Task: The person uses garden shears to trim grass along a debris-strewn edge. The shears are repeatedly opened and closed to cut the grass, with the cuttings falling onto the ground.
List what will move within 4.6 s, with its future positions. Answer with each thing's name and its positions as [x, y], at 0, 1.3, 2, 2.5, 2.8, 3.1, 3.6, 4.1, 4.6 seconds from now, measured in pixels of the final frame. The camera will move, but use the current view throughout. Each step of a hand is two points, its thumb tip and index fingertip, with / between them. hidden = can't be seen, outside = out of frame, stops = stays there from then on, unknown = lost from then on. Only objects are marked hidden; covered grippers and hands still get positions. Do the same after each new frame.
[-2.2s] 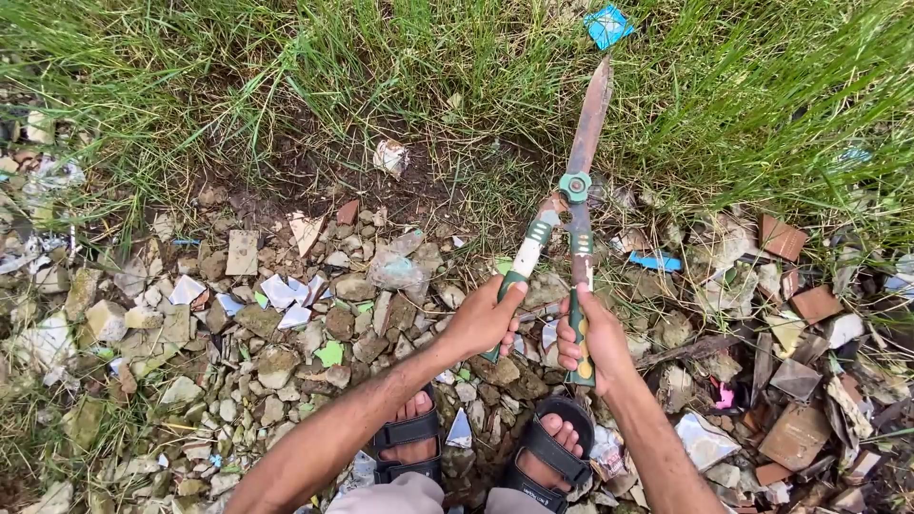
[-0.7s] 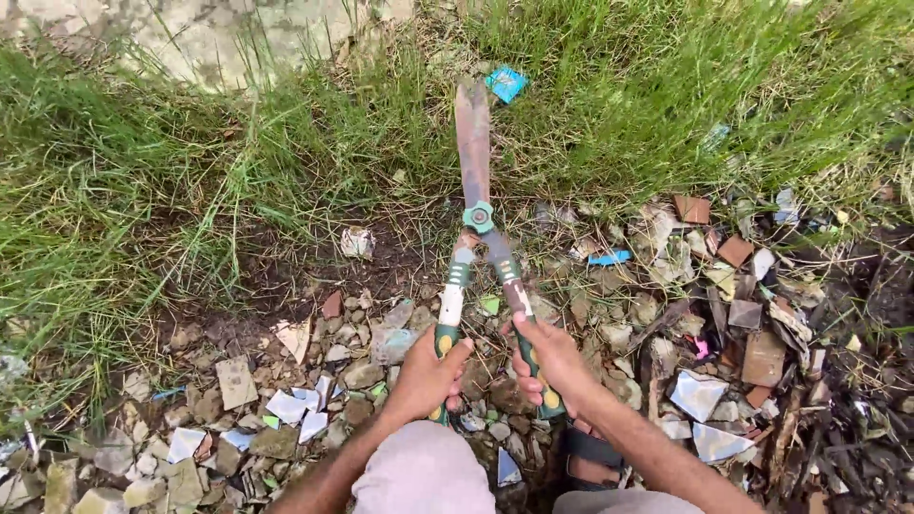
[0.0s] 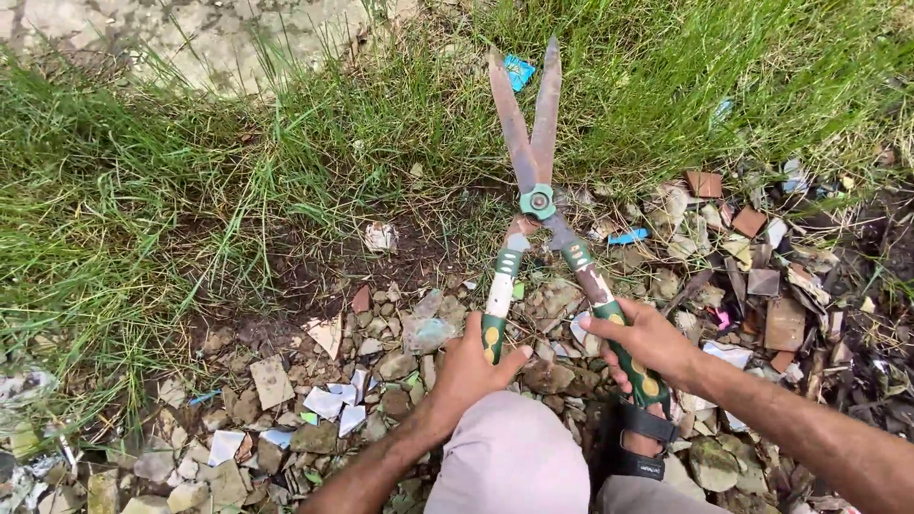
green-handled garden shears: [538, 201] [501, 162] [487, 195] [509, 177] [507, 184] [508, 180] [503, 183] [508, 179] [498, 181]
left hand: [527, 359]/[490, 337] [486, 254]/[486, 265] [482, 297]/[481, 306] [481, 273]/[478, 282] [497, 282]/[494, 294] [499, 274]/[496, 285] [503, 269]/[508, 286] [477, 266]/[479, 282] [495, 266]/[500, 281]
right hand: [584, 322]/[582, 317] [548, 249]/[551, 249] [542, 273]/[547, 278] [562, 257]/[572, 263] [557, 264]/[567, 271] [555, 255]/[567, 266] [528, 268]/[540, 276] [561, 251]/[574, 257] [527, 262]/[539, 269]

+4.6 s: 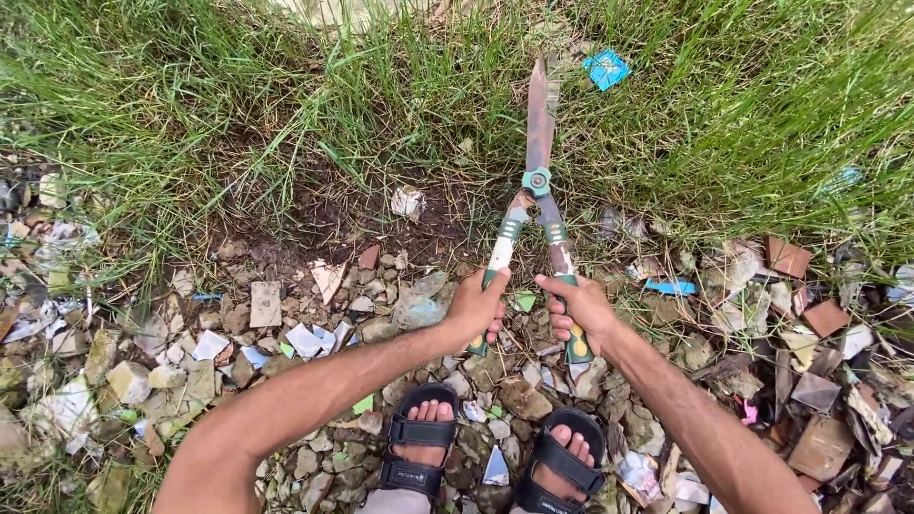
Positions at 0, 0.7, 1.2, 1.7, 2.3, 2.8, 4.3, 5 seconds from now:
green-handled garden shears: [537, 181] [542, 194] [540, 189] [540, 176] [545, 198] [540, 180] [544, 166] [545, 158]
left hand: [504, 270]/[506, 287] [487, 273]/[487, 287] [496, 270]/[497, 286] [503, 262]/[504, 279] [480, 276]/[477, 294] [507, 271]/[510, 287] [493, 237]/[489, 259] [508, 243]/[510, 263]
right hand: [540, 276]/[551, 288] [570, 284]/[576, 298] [546, 283]/[555, 294] [540, 273]/[548, 285] [581, 292]/[590, 303] [536, 282]/[543, 292] [569, 256]/[574, 268] [541, 256]/[550, 263]

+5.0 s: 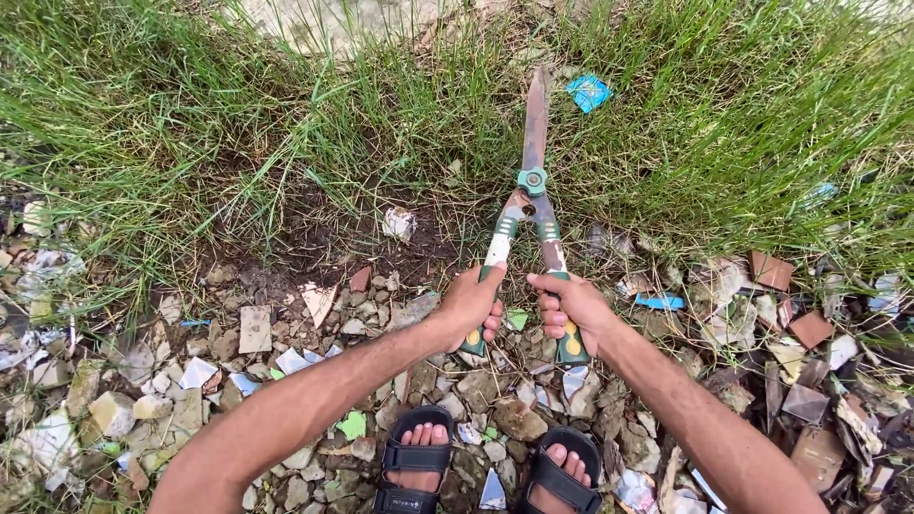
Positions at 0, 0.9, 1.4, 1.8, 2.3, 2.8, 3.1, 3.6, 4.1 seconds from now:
green-handled garden shears: [533, 180] [541, 206] [573, 189] [585, 148] [579, 174] [584, 140] [582, 145] [586, 170] [584, 170]
left hand: [499, 263]/[501, 282] [501, 289]/[501, 308] [503, 261]/[497, 284] [536, 224]/[533, 247] [527, 250]/[525, 272] [537, 212]/[535, 235] [533, 222]/[533, 243] [517, 238]/[514, 259] [530, 240]/[527, 260]
right hand: [531, 276]/[541, 282] [528, 303]/[537, 313] [589, 290]/[592, 301] [573, 243]/[579, 251] [585, 271]/[591, 280] [570, 228]/[575, 240] [573, 238]/[580, 249] [599, 263]/[602, 276] [584, 261]/[590, 271]

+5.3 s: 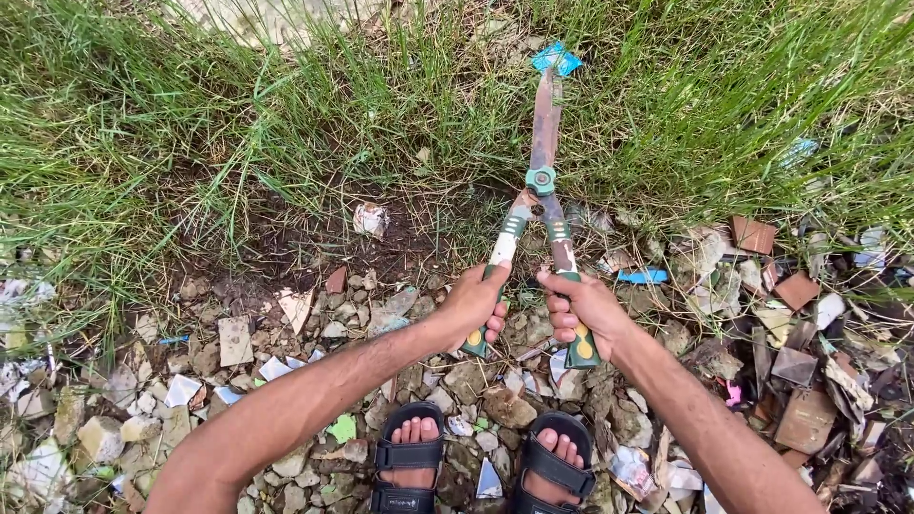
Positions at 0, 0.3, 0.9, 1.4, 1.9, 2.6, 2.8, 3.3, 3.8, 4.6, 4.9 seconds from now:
green-handled garden shears: [541, 178] [533, 186] [505, 162] [493, 137] [488, 122] [497, 184] [495, 183] [502, 193] [495, 199] [492, 195] [495, 202]
left hand: [503, 263]/[507, 283] [474, 269]/[474, 294] [474, 250]/[479, 270] [450, 220]/[455, 244] [457, 212]/[463, 233] [448, 268]/[451, 289] [465, 272]/[471, 293] [444, 282]/[447, 304] [465, 291]/[470, 311] [460, 285]/[465, 300] [458, 290]/[463, 308]
right hand: [542, 275]/[548, 284] [571, 287]/[572, 296] [512, 254]/[519, 270] [540, 225]/[542, 239] [515, 217]/[520, 231] [528, 277]/[531, 293] [507, 280]/[513, 297] [552, 287]/[553, 305] [500, 294]/[508, 312] [494, 292]/[503, 306] [509, 300]/[513, 311]

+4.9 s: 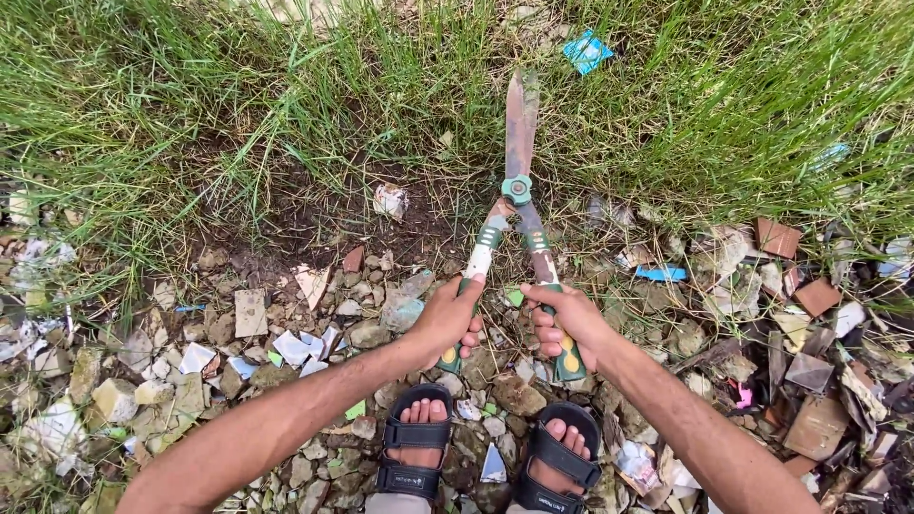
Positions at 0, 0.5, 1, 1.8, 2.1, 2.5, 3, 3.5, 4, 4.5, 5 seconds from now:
green-handled garden shears: [517, 188] [513, 183] [513, 196] [508, 189] [508, 199] [503, 196] [504, 197] [502, 175] [511, 178] [512, 182] [567, 160]
left hand: [476, 274]/[479, 294] [470, 272]/[473, 288] [451, 277]/[453, 290] [465, 273]/[470, 294] [454, 281]/[460, 301] [468, 283]/[477, 307] [449, 274]/[451, 296] [467, 251]/[476, 276] [448, 255]/[452, 280] [474, 258]/[481, 280] [494, 227]/[488, 251]
right hand: [526, 287]/[529, 299] [523, 281]/[529, 294] [552, 291]/[558, 303] [537, 281]/[538, 294] [552, 288]/[552, 305] [514, 288]/[517, 306] [546, 284]/[547, 300] [511, 262]/[516, 278] [555, 264]/[557, 282] [521, 272]/[525, 286] [601, 256]/[601, 271]

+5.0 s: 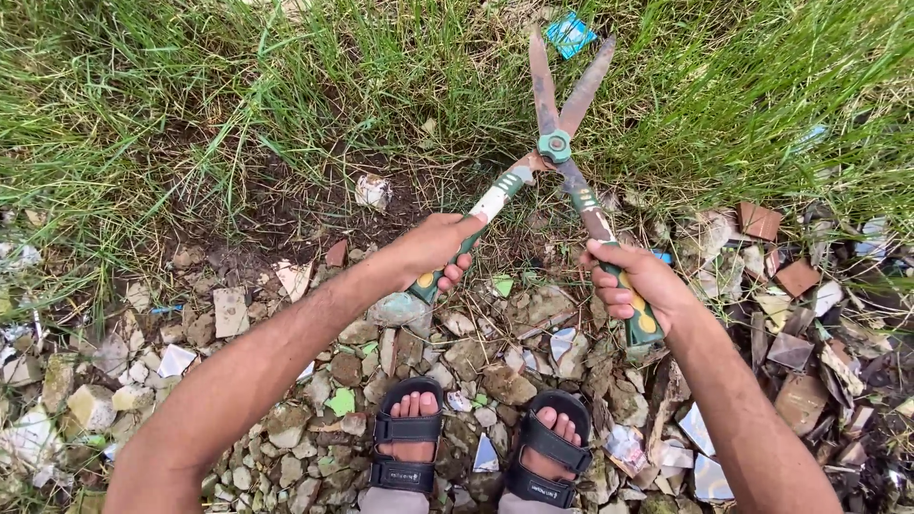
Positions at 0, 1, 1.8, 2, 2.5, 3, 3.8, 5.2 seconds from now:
green-handled garden shears: [556, 146] [540, 181] [536, 212] [531, 235] [531, 228] [530, 220] [510, 304] [530, 266]
left hand: [482, 215]/[476, 241] [468, 257]/[465, 280] [462, 285]/[461, 300] [467, 308]/[463, 321] [484, 312]/[484, 328] [488, 299]/[489, 315] [441, 376]/[439, 388] [486, 347]/[482, 340]
right hand: [591, 243]/[591, 258] [578, 281]/[579, 295] [567, 311]/[572, 324] [561, 328]/[565, 343] [541, 323]/[544, 334] [532, 311]/[536, 323] [511, 411]/[521, 428] [513, 363]/[522, 380]

